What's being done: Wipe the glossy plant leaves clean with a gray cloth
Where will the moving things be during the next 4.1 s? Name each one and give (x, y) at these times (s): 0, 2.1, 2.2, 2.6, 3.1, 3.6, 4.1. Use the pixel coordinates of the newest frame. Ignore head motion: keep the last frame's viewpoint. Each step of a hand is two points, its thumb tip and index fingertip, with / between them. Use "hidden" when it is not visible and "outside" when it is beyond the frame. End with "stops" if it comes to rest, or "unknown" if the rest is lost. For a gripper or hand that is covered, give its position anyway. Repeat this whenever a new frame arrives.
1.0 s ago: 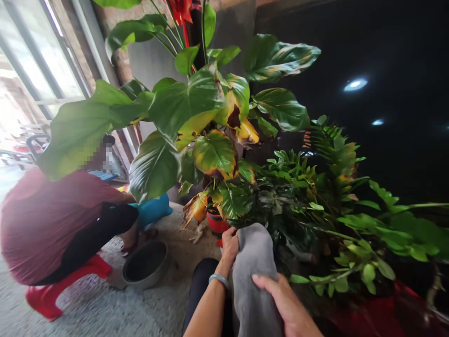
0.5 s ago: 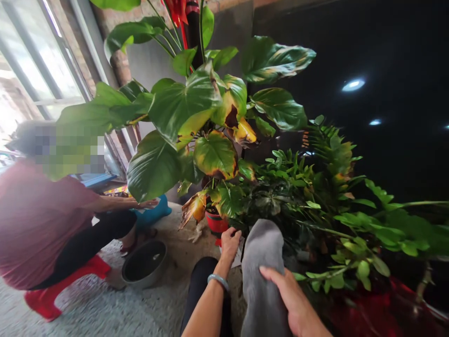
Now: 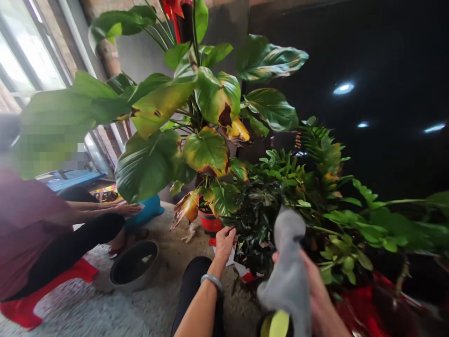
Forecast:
gray cloth: hidden (258, 239) (253, 248) (268, 244) (272, 264) (268, 284) (272, 287)

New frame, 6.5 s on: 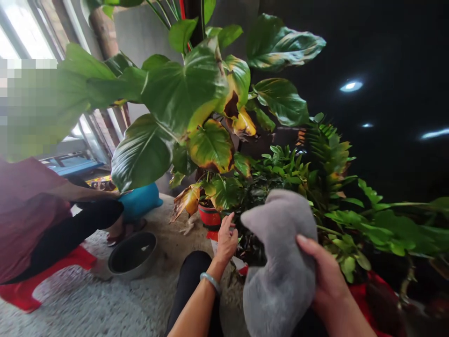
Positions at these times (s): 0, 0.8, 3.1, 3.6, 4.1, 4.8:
gray cloth: (282, 260) (283, 267) (249, 271) (245, 265) (245, 246) (266, 281)
right hand: (287, 237)/(280, 236) (285, 242)/(284, 248) (249, 245)/(249, 249) (243, 238)/(246, 241) (246, 230)/(246, 232) (269, 297)/(268, 277)

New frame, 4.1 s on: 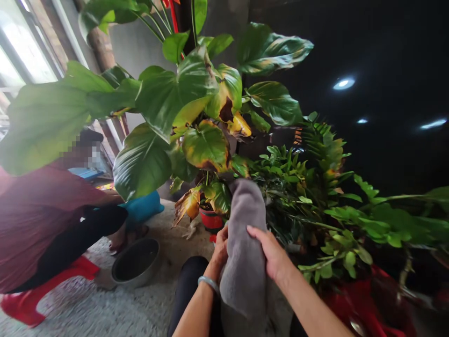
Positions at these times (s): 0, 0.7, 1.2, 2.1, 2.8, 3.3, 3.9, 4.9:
gray cloth: (246, 247) (268, 281) (274, 292) (275, 289) (265, 244) (288, 272) (269, 247) (271, 254)
right hand: (246, 231)/(246, 233) (271, 296)/(269, 277) (281, 306)/(278, 289) (280, 269)/(277, 259) (294, 232)/(294, 232) (284, 243)/(285, 245) (292, 236)/(294, 240) (296, 240)/(297, 236)

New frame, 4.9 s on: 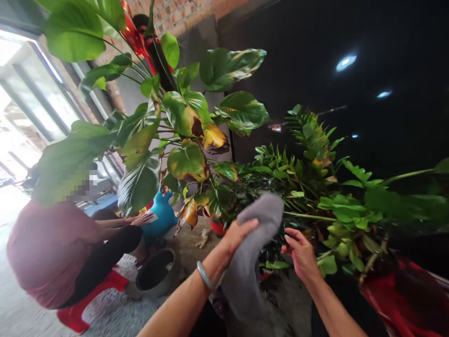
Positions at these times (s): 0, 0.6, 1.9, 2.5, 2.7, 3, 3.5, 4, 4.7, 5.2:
gray cloth: (251, 251) (249, 275) (226, 260) (218, 247) (231, 258) (230, 266) (246, 285) (255, 282) (258, 230) (249, 240)
left hand: (259, 224)/(259, 222) (262, 255)/(264, 248) (231, 244)/(232, 237) (220, 225)/(220, 222) (232, 232)/(231, 232) (235, 252)/(239, 243) (251, 273)/(257, 260) (266, 275)/(265, 264) (260, 228)/(263, 219) (251, 235)/(255, 226)

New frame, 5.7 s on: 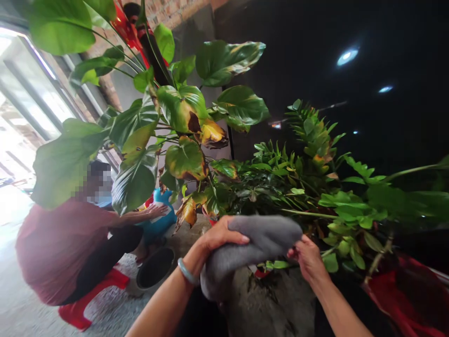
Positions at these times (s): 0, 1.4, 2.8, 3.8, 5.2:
gray cloth: (248, 245) (222, 234) (219, 253) (241, 275) (257, 211)
left hand: (247, 240)/(253, 230) (222, 218)/(220, 217) (222, 237)/(224, 230) (244, 260)/(249, 252) (256, 204)/(257, 195)

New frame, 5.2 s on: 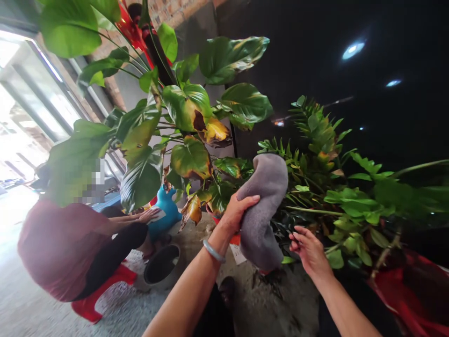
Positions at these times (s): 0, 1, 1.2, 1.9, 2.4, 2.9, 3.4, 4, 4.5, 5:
gray cloth: (262, 208) (239, 204) (244, 240) (232, 280) (232, 263) (234, 235) (231, 217) (237, 232) (246, 214) (266, 188)
left hand: (261, 200)/(262, 192) (233, 200)/(236, 192) (250, 227)/(248, 220) (243, 264)/(245, 255) (245, 243)/(243, 239) (238, 224)/(236, 218) (233, 210)/(228, 201) (240, 223)/(237, 214) (245, 212)/(242, 200) (264, 189)/(260, 176)
right hand: (292, 233)/(296, 229) (290, 235)/(293, 231) (289, 235)/(293, 231) (290, 236)/(294, 232) (286, 238)/(284, 234) (287, 236)/(287, 232) (286, 236)/(287, 232) (287, 236)/(288, 232) (289, 236)/(290, 232) (294, 234)/(296, 229)

